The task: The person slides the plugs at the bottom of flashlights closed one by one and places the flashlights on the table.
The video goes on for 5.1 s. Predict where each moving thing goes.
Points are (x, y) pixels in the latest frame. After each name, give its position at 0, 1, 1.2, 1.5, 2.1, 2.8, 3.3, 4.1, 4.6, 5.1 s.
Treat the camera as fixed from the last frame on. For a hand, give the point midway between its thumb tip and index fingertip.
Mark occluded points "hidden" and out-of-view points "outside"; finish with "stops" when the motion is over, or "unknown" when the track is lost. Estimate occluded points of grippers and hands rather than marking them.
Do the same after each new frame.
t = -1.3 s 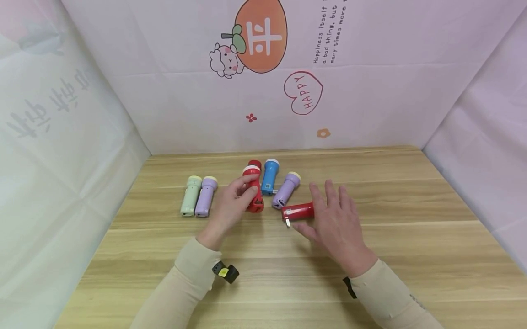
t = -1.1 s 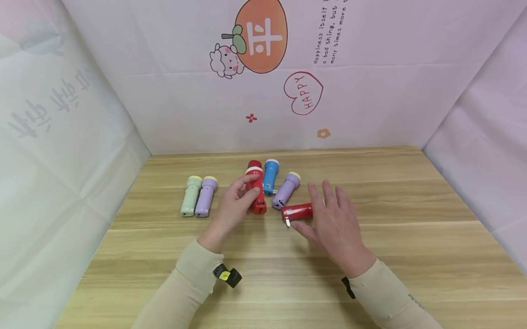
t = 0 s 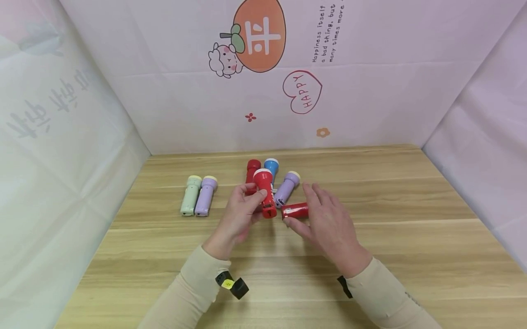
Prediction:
left hand: (266, 188) (274, 192) stops
right hand: (300, 203) (289, 208) (287, 211) (285, 214) (282, 216) stops

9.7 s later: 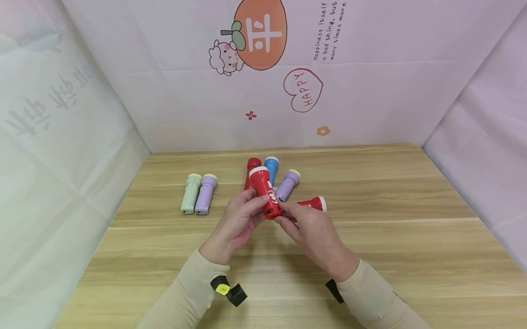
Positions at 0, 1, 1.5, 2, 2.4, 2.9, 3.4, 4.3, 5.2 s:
red flashlight with white rim: (265, 192) (256, 189) (242, 185) (235, 187) (231, 191) (228, 193) (226, 195) (223, 193) (222, 192)
left hand: (274, 192) (262, 187) (249, 183) (241, 188) (237, 199) (235, 202) (233, 202) (229, 191) (231, 199)
right hand: (280, 215) (287, 211) (298, 203) (304, 201) (308, 201) (310, 202) (309, 203) stops

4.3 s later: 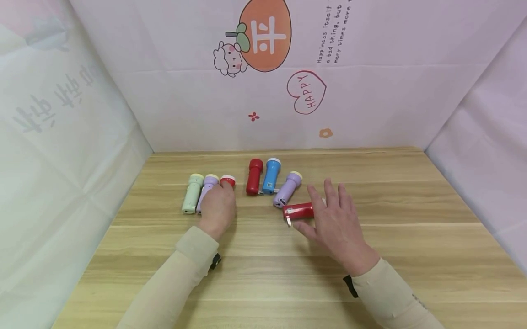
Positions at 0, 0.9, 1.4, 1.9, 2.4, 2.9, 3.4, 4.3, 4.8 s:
left hand: (231, 191) (232, 199) (231, 199) (231, 195) (232, 183) (247, 175) (259, 175) (263, 175) (264, 177)

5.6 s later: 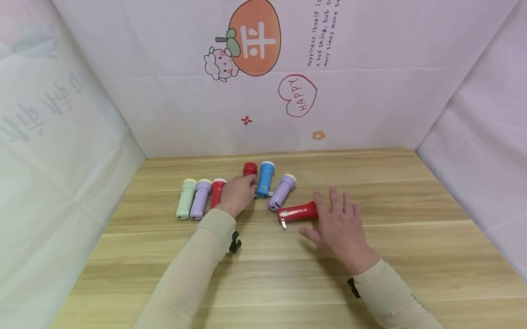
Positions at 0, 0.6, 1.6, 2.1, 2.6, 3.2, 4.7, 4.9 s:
all-red flashlight: (249, 180) (248, 182) (245, 186) (245, 186) (247, 184) (250, 183) (262, 188) (264, 189)
left hand: (261, 180) (260, 181) (258, 186) (258, 185) (258, 183) (260, 182) (271, 184) (272, 184)

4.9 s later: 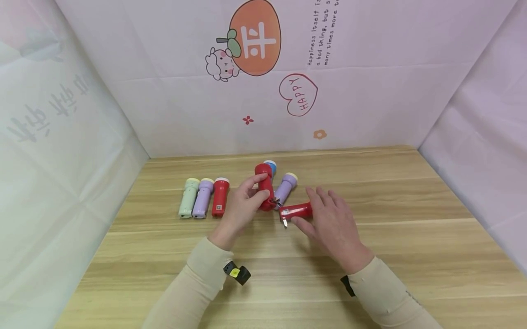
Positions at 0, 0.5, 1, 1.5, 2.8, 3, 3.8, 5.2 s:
all-red flashlight: (265, 187) (268, 188) (271, 189) (273, 189) stops
right hand: (306, 206) (300, 207) (293, 209) (288, 211) stops

